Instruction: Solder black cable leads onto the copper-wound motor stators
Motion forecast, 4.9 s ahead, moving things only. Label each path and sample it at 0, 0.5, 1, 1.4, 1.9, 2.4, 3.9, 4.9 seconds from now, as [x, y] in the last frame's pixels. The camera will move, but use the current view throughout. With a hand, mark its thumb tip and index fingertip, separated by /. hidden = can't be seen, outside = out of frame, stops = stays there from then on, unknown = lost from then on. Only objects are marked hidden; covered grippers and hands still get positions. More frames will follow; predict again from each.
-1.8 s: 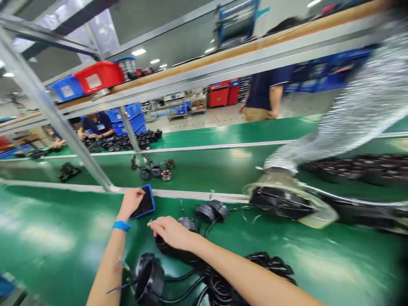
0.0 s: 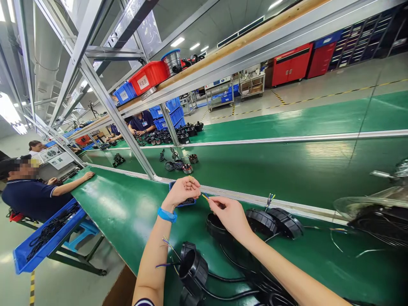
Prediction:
black round motor housing with cable: [217, 227] [217, 228] [217, 227] [217, 227] [217, 226] [217, 226] [215, 228] [208, 228]
left hand: [203, 193]/[199, 187] [204, 195]/[199, 188] [206, 197]/[202, 188] [204, 191]/[200, 184] [205, 190]/[200, 183] [208, 191]/[204, 185] [209, 194]/[207, 192] [217, 202]/[216, 189]
right hand: [209, 200]/[207, 205] [209, 200]/[206, 205] [209, 197]/[207, 204] [208, 196]/[208, 204] [208, 197]/[207, 204] [209, 198]/[207, 204] [206, 202]/[205, 194] [206, 216]/[208, 191]

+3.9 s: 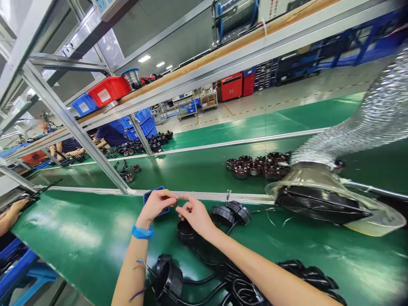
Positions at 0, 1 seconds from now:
left hand: [178, 200]/[177, 198] [186, 206]/[186, 194]
right hand: [177, 208]/[176, 200] [178, 223]/[179, 197]

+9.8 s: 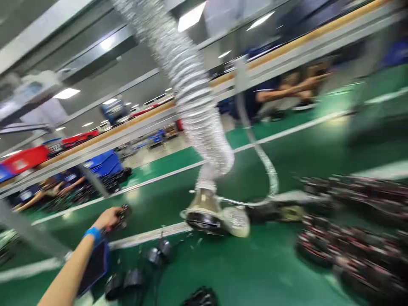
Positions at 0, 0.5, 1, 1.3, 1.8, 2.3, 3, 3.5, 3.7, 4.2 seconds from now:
black round motor housing with cable: hidden hidden hidden hidden outside outside outside [105, 295] [104, 300] hidden
bunch of copper-wound stators: hidden [222, 290] [294, 280] [259, 263] stops

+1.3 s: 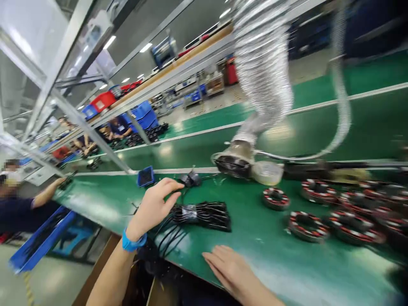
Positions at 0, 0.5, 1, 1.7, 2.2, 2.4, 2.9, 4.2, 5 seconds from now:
black round motor housing with cable: hidden [138, 209] [147, 204] [148, 200] [154, 190] [154, 192] hidden hidden [159, 184]
left hand: [180, 194]/[186, 189] [117, 221]/[121, 222] [142, 205]/[145, 204] [133, 183]/[136, 181] [148, 179]/[147, 177] [143, 179]/[143, 179] [142, 177]/[144, 178] [142, 178]/[144, 177] [146, 174]/[148, 174]
right hand: [210, 258]/[204, 261] [163, 215]/[161, 210] [165, 211]/[171, 211] [156, 201]/[153, 186] [156, 197]/[153, 185] [155, 200]/[153, 190] [165, 186]/[163, 173] [153, 178]/[153, 182] [152, 175]/[154, 180]

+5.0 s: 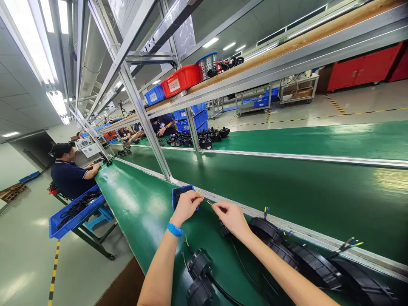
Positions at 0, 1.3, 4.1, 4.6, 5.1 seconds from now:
left hand: [201, 199]/[205, 200] [210, 204]/[208, 203] [211, 210]/[213, 201] [208, 204]/[206, 197] [208, 203]/[206, 197]

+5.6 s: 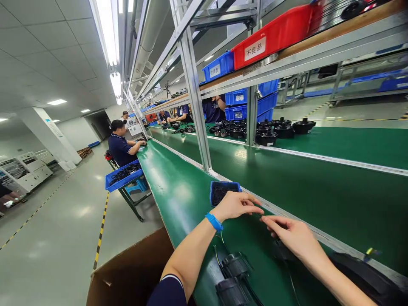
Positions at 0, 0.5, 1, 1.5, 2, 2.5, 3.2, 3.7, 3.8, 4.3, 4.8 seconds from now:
black round motor housing with cable: [284, 250] [280, 247] [277, 245] [281, 247] [297, 251] [368, 264] [338, 258] stops
black round motor housing with cable: [236, 265] [236, 265] [236, 265] [236, 265] [236, 265] [236, 265] [240, 268] [263, 242] [264, 243] [276, 245] [276, 246]
left hand: [265, 214]/[260, 206] [237, 191]/[238, 191] [266, 212]/[268, 208] [275, 221]/[272, 206] [281, 224]/[277, 210] [234, 196]/[234, 194] [230, 195]/[232, 196] [228, 190]/[234, 191] [228, 191]/[234, 192] stops
right hand: [261, 216]/[263, 225] [263, 215]/[262, 220] [262, 220]/[264, 230] [260, 221]/[269, 235] [270, 226]/[278, 240] [349, 238]/[347, 240] [235, 247]/[227, 233] [261, 218]/[252, 219] [258, 215]/[251, 222] [265, 218]/[258, 216] [264, 217]/[257, 221]

